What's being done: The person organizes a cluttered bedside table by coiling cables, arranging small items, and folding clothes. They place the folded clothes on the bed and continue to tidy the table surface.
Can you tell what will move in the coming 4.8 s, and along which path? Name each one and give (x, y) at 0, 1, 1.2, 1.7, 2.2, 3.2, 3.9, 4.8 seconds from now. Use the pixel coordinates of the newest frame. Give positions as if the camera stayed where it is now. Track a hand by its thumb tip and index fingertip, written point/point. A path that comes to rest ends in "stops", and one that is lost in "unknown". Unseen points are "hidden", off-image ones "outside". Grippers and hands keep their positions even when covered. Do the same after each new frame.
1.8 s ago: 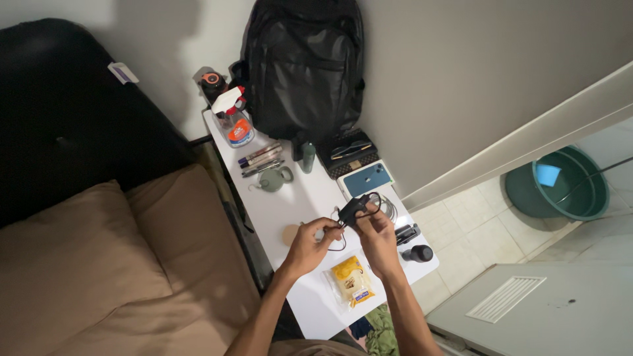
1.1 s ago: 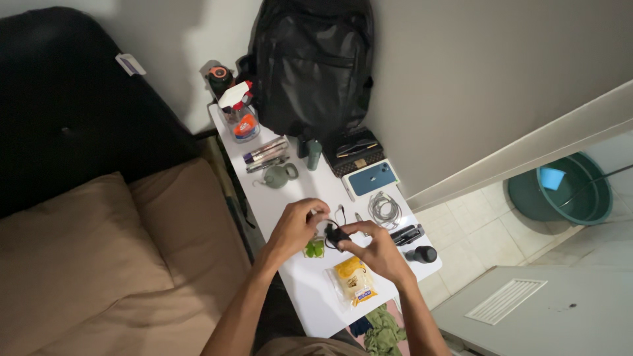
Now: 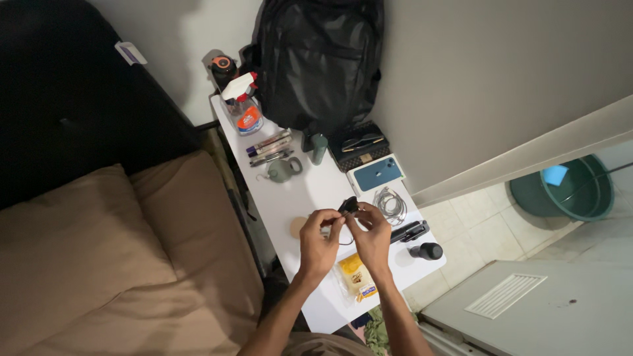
black charger with cord: (347, 209) (343, 219) (343, 218) (342, 220) (352, 227) (380, 211) (381, 216) (381, 216)
short black USB cable: (353, 215) (353, 215) (353, 215) (353, 215) (353, 215) (353, 215) (353, 215) (347, 232)
left hand: (343, 220)/(338, 214) (342, 220)/(338, 214) (341, 221)/(335, 217) (339, 217)/(335, 211) (345, 219)/(346, 213) (372, 208)/(374, 199) (342, 214)/(344, 208) (331, 227)/(326, 220)
right hand: (347, 214)/(355, 204) (345, 228)/(347, 216) (344, 226)/(346, 217) (340, 230)/(344, 217) (358, 230)/(362, 220) (385, 209)/(393, 202) (376, 218)/(380, 212) (350, 231)/(352, 227)

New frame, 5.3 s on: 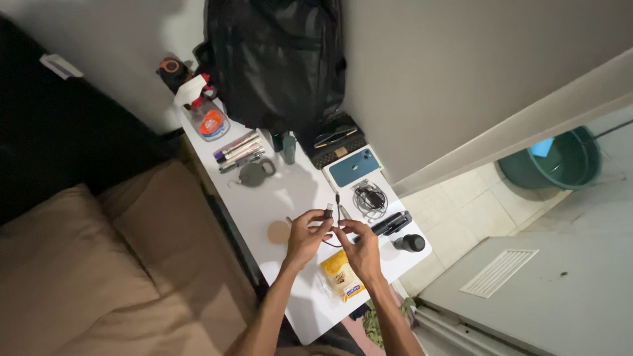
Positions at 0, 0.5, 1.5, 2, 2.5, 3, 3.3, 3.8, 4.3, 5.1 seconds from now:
short black USB cable: (333, 235) (334, 245) (330, 255) (333, 250) (333, 234) (326, 227) (332, 227) (362, 226) (369, 207) (370, 203)
left hand: (330, 221)/(330, 216) (329, 224)/(329, 217) (332, 243)/(331, 237) (317, 234)/(321, 232) (316, 228)/(321, 225) (317, 221)/(318, 218) (321, 222)/(318, 220) (350, 227)/(350, 219) (358, 208)/(357, 203) (360, 206)/(359, 200)
right hand: (336, 231)/(342, 224) (340, 243)/(342, 235) (334, 242)/(335, 233) (344, 236)/(341, 234) (348, 231)/(349, 225) (345, 233)/(344, 230) (347, 233)/(345, 228) (373, 224)/(370, 219) (380, 205)/(383, 202) (382, 207)/(386, 196)

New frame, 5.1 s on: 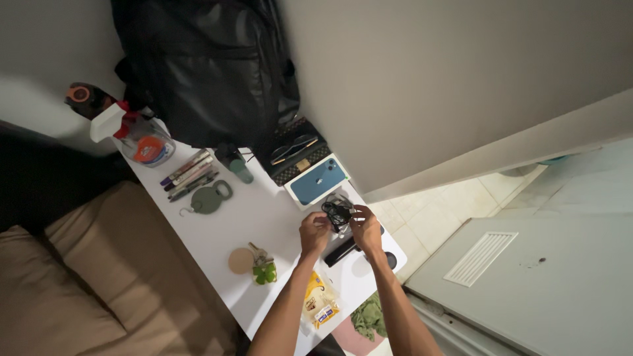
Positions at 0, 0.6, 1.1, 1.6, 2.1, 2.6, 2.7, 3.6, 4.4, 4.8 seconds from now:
keys with green keychain: (263, 269) (263, 269) (263, 269) (255, 269) (256, 267) (246, 283) (244, 300) (260, 320) (245, 302) (249, 287)
left hand: (329, 221)/(326, 214) (292, 251)/(287, 236) (246, 274)/(233, 253) (240, 276)/(225, 253) (236, 269)/(227, 248) (255, 283)/(256, 261) (255, 291)/(260, 276) (271, 315)/(268, 289) (249, 279)/(250, 268) (230, 271)/(238, 260)
right hand: (352, 220)/(356, 206) (315, 255)/(329, 225) (277, 280)/(288, 250) (262, 265)/(256, 251) (268, 259)/(265, 253) (256, 282)/(253, 273) (253, 289)/(251, 283) (285, 291)/(281, 282) (265, 290)/(267, 272) (288, 267)/(284, 259)

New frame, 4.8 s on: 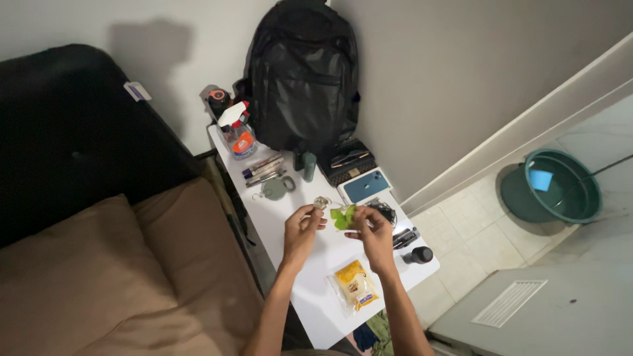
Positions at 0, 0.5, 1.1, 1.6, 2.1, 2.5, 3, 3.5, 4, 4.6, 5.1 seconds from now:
keys with green keychain: (338, 215) (340, 207) (320, 203) (313, 202) (315, 197) (316, 197) (328, 200) stops
small jar with round tan lid: (292, 240) (292, 240) (292, 240) (292, 240) (292, 240) (292, 240) (292, 240) (303, 238) (310, 240) (334, 226) (342, 225)
left hand: (320, 212)/(322, 210) (313, 208)/(318, 207) (310, 206)/(312, 208) (304, 199)/(306, 199) (304, 196)/(305, 195) (306, 195)/(306, 194) (301, 211)/(300, 205) (310, 255)/(297, 230) (313, 248)/(307, 235) (337, 238)/(327, 219) (335, 248)/(321, 228)
right hand: (359, 217)/(354, 214) (358, 206)/(354, 205) (334, 213)/(333, 210) (322, 216)/(321, 212) (323, 211)/(325, 212) (321, 211)/(326, 212) (318, 227)/(328, 219) (313, 261)/(326, 238) (329, 261)/(346, 239) (338, 250)/(355, 233) (352, 260)/(363, 240)

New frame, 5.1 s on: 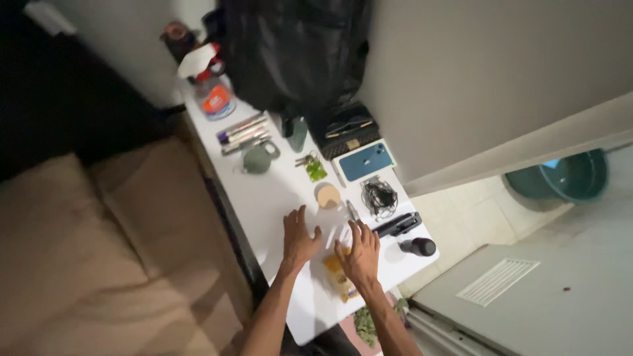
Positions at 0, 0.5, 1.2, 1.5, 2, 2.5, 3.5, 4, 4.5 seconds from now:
yellow snack packet: (340, 276) (372, 297) (356, 300) (321, 261) (285, 206) (282, 200) (277, 202) (289, 208) (289, 208)
left hand: (318, 228)/(302, 204) (350, 271)/(330, 249) (337, 284)/(326, 259) (305, 260)/(300, 238) (275, 218)/(269, 197) (273, 214)/(264, 196) (258, 184)/(256, 164) (258, 182)/(249, 160) (255, 211)/(241, 192)
right hand: (337, 244)/(352, 222) (364, 294)/(385, 263) (355, 302)/(368, 277) (324, 273)/(336, 251) (290, 230)/(302, 207) (289, 224)/(301, 201) (263, 219)/(276, 192) (261, 220)/(279, 191) (277, 240)/(299, 213)

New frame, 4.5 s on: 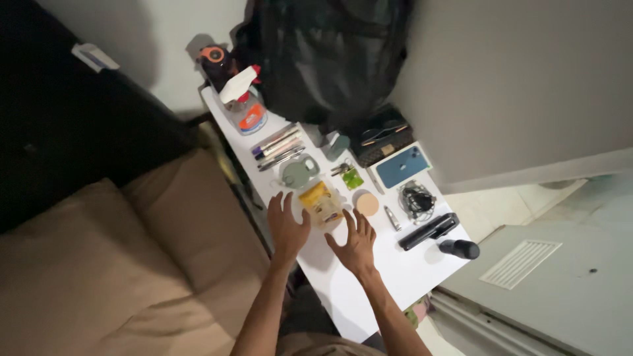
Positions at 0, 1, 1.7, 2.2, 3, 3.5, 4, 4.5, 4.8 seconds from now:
small black bottle: (460, 249) (460, 249) (460, 249) (460, 249) (460, 249) (499, 264) (513, 271) (518, 275) (518, 275)
left hand: (304, 212)/(290, 193) (359, 283)/(343, 264) (367, 296)/(355, 269) (365, 300)/(355, 274) (449, 314)/(434, 290) (449, 313)/(434, 289) (450, 312)/(435, 287) (448, 312)/(432, 288) (445, 317)/(426, 294)
right hand: (327, 238)/(347, 210) (392, 300)/(410, 267) (398, 312)/(407, 277) (400, 314)/(408, 279) (496, 292)/(516, 270) (501, 279)/(514, 259) (506, 280)/(519, 261) (498, 293)/(523, 268) (484, 318)/(501, 293)

